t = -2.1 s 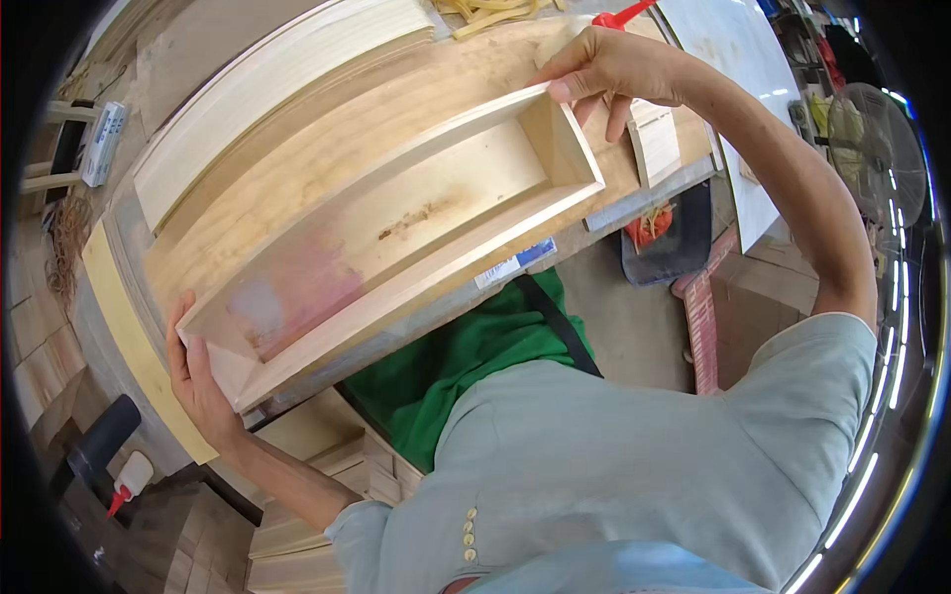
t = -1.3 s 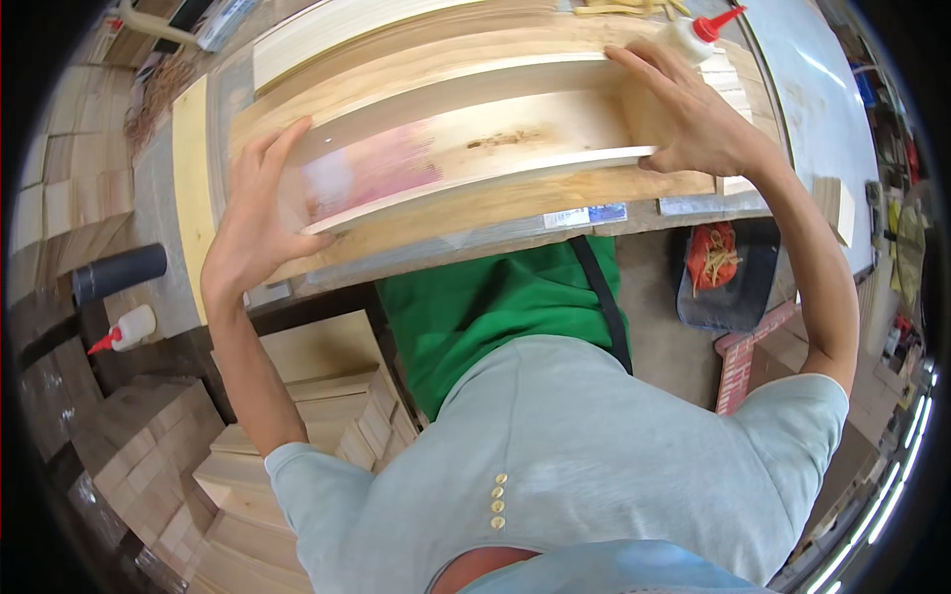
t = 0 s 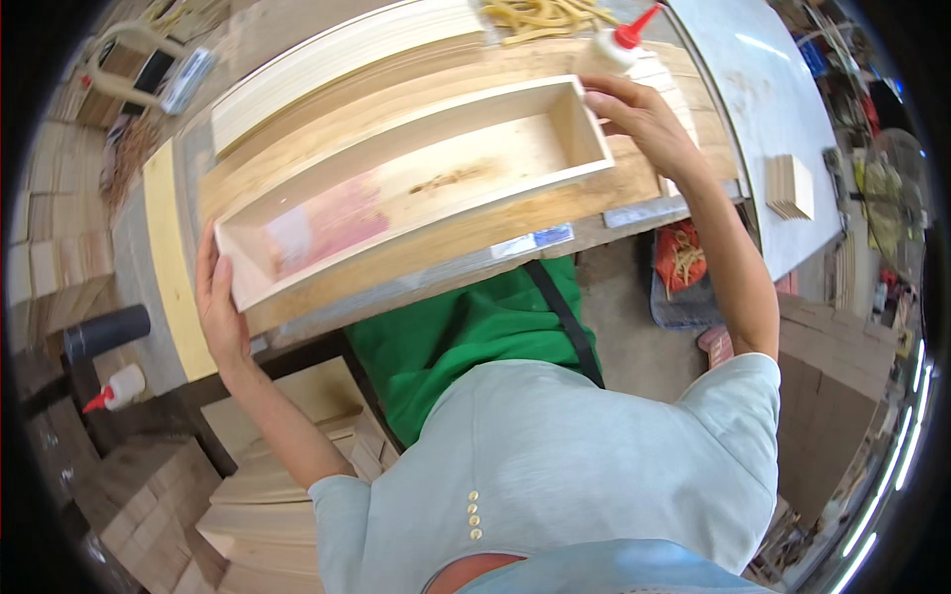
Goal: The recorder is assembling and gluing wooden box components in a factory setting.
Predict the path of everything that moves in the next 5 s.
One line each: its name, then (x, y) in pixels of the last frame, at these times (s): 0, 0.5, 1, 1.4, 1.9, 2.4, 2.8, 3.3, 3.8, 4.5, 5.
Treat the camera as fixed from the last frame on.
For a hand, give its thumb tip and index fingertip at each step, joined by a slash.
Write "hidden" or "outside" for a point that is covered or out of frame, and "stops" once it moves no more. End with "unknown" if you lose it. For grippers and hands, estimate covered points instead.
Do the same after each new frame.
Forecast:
open wooden box with pink stain: (416, 186) (426, 182) (437, 197) (438, 205) (430, 208) (410, 219) (422, 216) (448, 202) (398, 149) (282, 562) (283, 567)
left hand: (224, 256)/(216, 221) (336, 177)/(321, 119) (524, 106)/(496, 109) (525, 105)/(498, 105) (557, 174)/(577, 145) (566, 179)/(566, 155) (591, 220)/(581, 209) (609, 213)/(596, 200) (586, 269)/(569, 248) (502, 339)/(500, 309) (484, 371)/(495, 343)
right hand: (591, 94)/(574, 82) (580, 81)/(572, 83) (577, 88)/(570, 95) (568, 81)/(567, 86) (617, 121)/(578, 109) (604, 107)/(584, 92) (608, 114)/(589, 103) (633, 115)/(618, 105) (574, 59)/(545, 37) (280, 564)/(280, 545) (300, 575)/(297, 550)

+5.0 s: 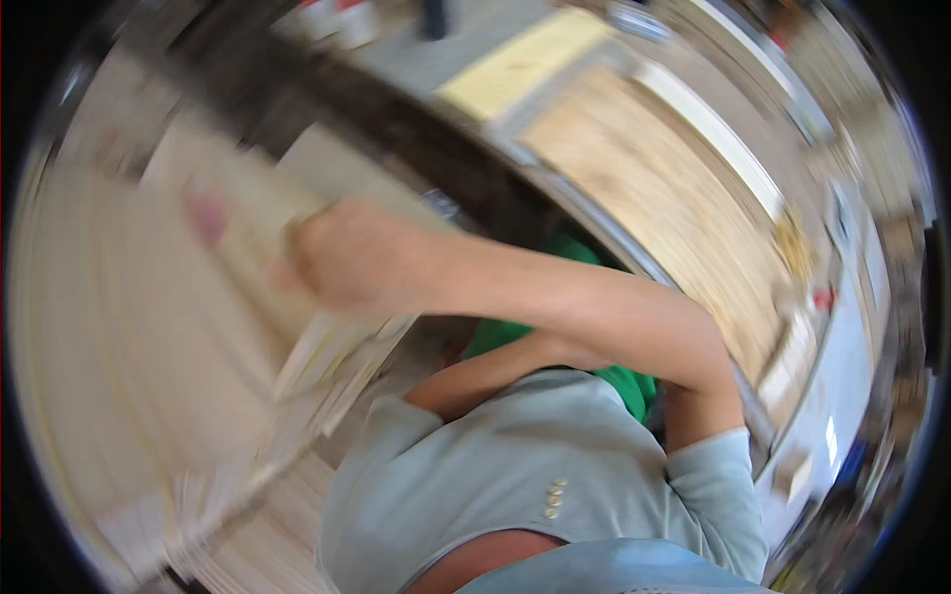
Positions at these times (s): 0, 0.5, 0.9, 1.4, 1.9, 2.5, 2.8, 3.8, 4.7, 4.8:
large white glue bottle with red nozzle: (810, 300) (810, 300) (810, 300) (810, 300) (810, 300) (810, 300) (810, 300) (746, 259) (753, 160) (739, 133)
long pale wooden plank: (716, 131) (716, 131) (716, 142) (709, 200) (682, 244) (670, 246) (672, 198) stops
long pale wooden plank: hidden hidden hidden (686, 179) (664, 193) stops
left hand: (639, 347)/(654, 343) (644, 97)/(633, 79) (643, 85)/(626, 63) (614, 127)/(607, 100) (570, 188)/(575, 147) (585, 178)/(606, 130) (637, 163)/(650, 138) (745, 283)/(751, 240) (601, 190)/(624, 139) (598, 191)/(619, 139)
right hand: (303, 265)/(337, 251) (772, 204)/(778, 210) (769, 207)/(769, 214) (749, 276)/(760, 274) (711, 340)/(733, 324) (763, 367)/(782, 366) (775, 363)/(790, 360) (730, 290)/(758, 246) (760, 165)/(762, 153) (741, 138)/(744, 126)

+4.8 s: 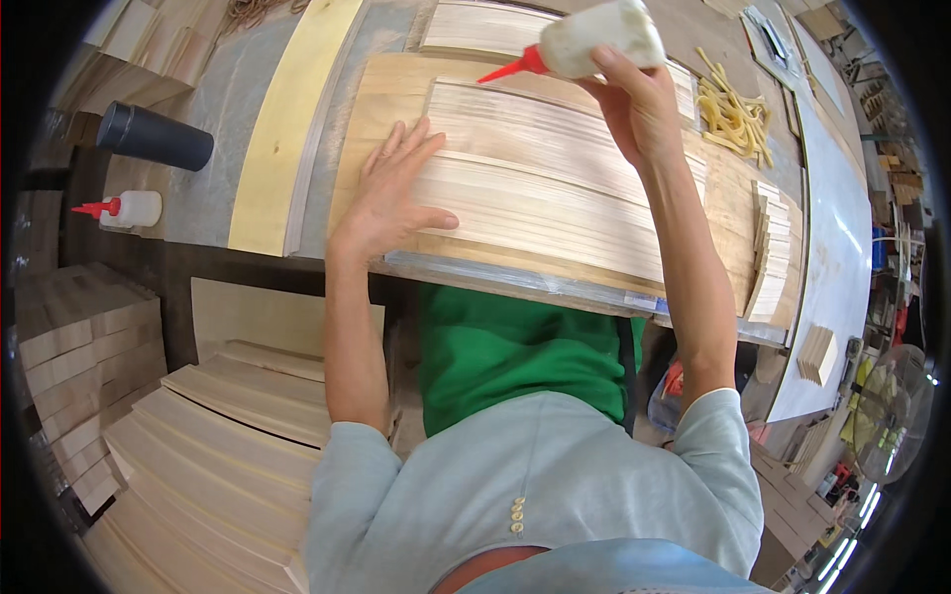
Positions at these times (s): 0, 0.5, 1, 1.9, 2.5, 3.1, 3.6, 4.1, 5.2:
large white glue bottle with red nozzle: (594, 40) (532, 37) (522, 40) (680, 99) (778, 165) (541, 111) (514, 112) (690, 178) (759, 202)
right hand: (601, 50)/(599, 20) (531, 34)/(540, 10) (521, 32)/(535, 7) (680, 101)/(699, 79) (775, 170)/(793, 157) (535, 115)/(557, 80) (499, 118)/(534, 76) (688, 193)/(714, 158) (771, 206)/(775, 195)

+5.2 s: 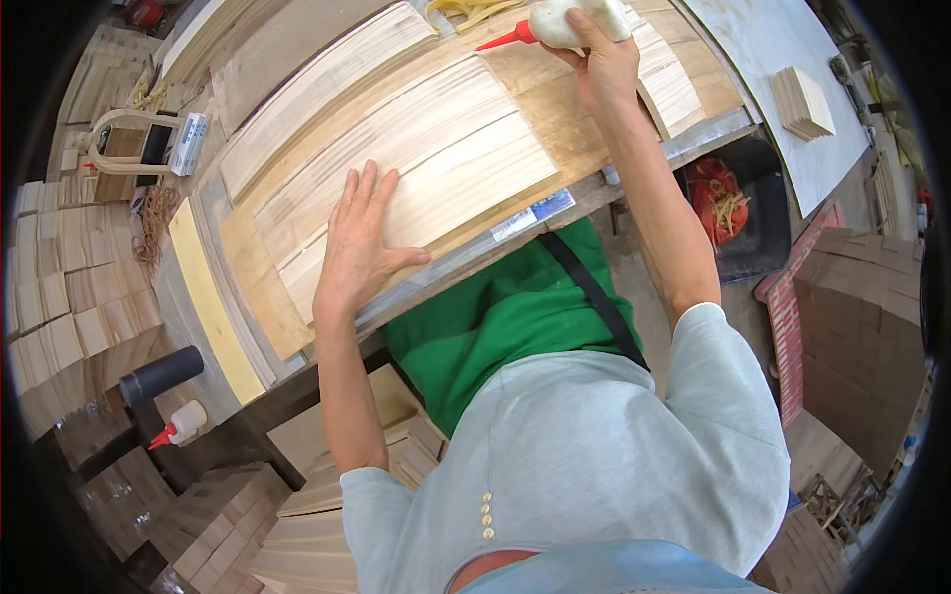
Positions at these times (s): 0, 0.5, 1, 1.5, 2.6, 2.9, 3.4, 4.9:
large white glue bottle with red nozzle: (572, 21) (582, 30) (614, 64) (658, 120) (265, 238) (256, 222) (241, 175) outside
right hand: (573, 14)/outside (579, 22)/(586, 7) (612, 64)/(618, 43) (657, 125)/(668, 100) (256, 267)/(238, 245) (249, 261)/(220, 228) (230, 206)/(213, 189) (513, 5)/outside

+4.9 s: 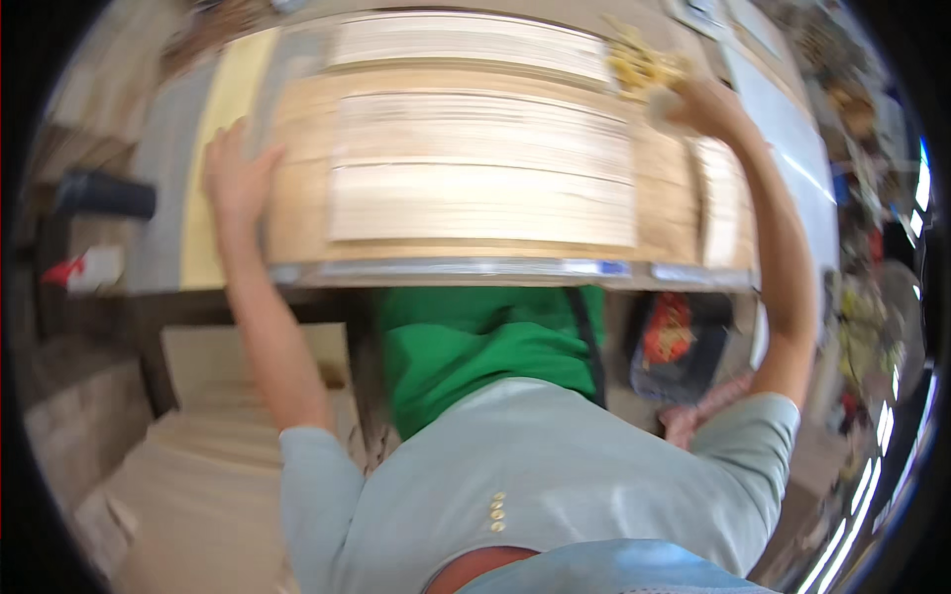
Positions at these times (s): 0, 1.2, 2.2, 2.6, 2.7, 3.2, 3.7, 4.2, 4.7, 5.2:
large white glue bottle with red nozzle: (673, 107) (679, 134) stops
thin yellow plywood panel: (215, 163) (569, 172) (520, 150) (506, 151) (518, 155) (536, 152) (531, 149) (531, 152) (530, 149) (504, 148)
small square wooden end piece: hidden (730, 248) (730, 248) (730, 248) (730, 248) (735, 226) (713, 241) (667, 215) (660, 214) (649, 205)
small square wooden end piece: hidden hidden hidden hidden hidden hidden (728, 239) (728, 239) (728, 239) (711, 222)
left hand: (281, 149)/(244, 120) (438, 196)/(491, 118) (323, 149)/(323, 132) (334, 152)/(337, 136) (338, 153)/(339, 132) (485, 147)/(497, 127) (493, 138)/(501, 121) (493, 140)/(501, 123) (495, 142)/(506, 125) (505, 165)/(519, 110)
right hand: (673, 116)/(673, 95) (675, 170)/(671, 156) (650, 181)/(643, 176) (651, 183)/(645, 173) (655, 186)/(650, 175) (706, 222)/(726, 210) (715, 251)/(721, 238) (663, 222)/(676, 206) (651, 222)/(668, 202) (693, 230)/(734, 216)

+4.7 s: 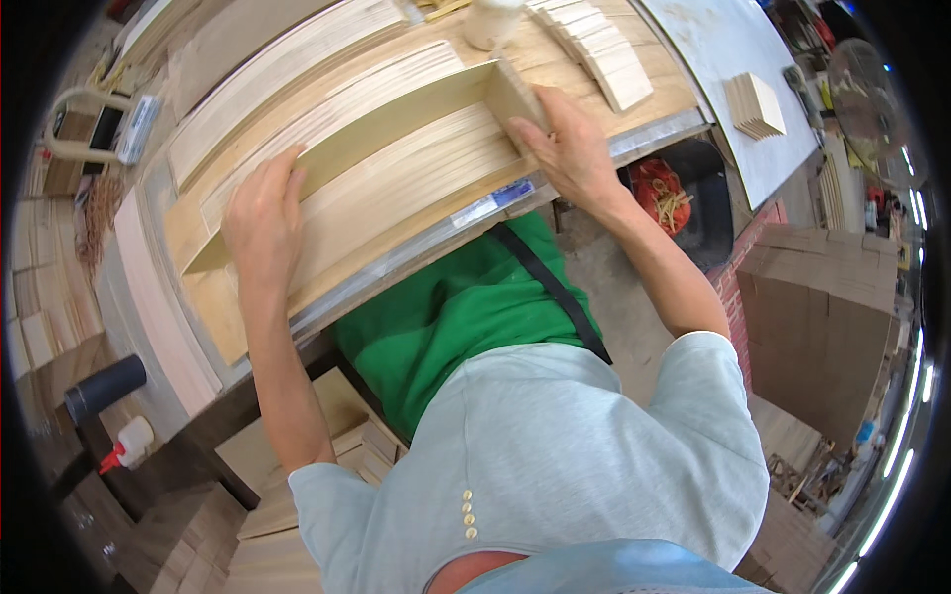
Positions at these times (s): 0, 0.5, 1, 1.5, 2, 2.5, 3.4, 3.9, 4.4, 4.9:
long pale wooden plank: (327, 111) (327, 111) (327, 111) (327, 111) (327, 111) (327, 111) (333, 122) (267, 77) (312, 105) (308, 176)
thin yellow plywood panel: (342, 146) (323, 161) (323, 161) (323, 161) (323, 161) (323, 161) (323, 161) (323, 161) (323, 161) hidden
small square wooden end piece: (626, 85) (608, 76) (641, 72) (336, 209) (203, 322) (208, 308) (207, 313) (207, 316) (207, 316) hidden
left hand: (296, 172)/(295, 150) (305, 192)/(274, 142) (481, 236)/(479, 189) (349, 267)/(313, 248) (224, 337)/(218, 331) (229, 322)/(220, 314) (272, 173)/(260, 132) (187, 127)/(184, 113) (105, 145)/(128, 88) (302, 306)/(240, 212)
right hand: (512, 124)/(521, 90) (594, 96)/(632, 55) (624, 100)/(662, 64) (502, 202)/(492, 100) (531, 67)/(520, 41) (529, 71)/(516, 47) (579, 76)/(568, 51) (614, 91)/(600, 66) (362, 241)/(282, 110) (509, 177)/(416, 70)

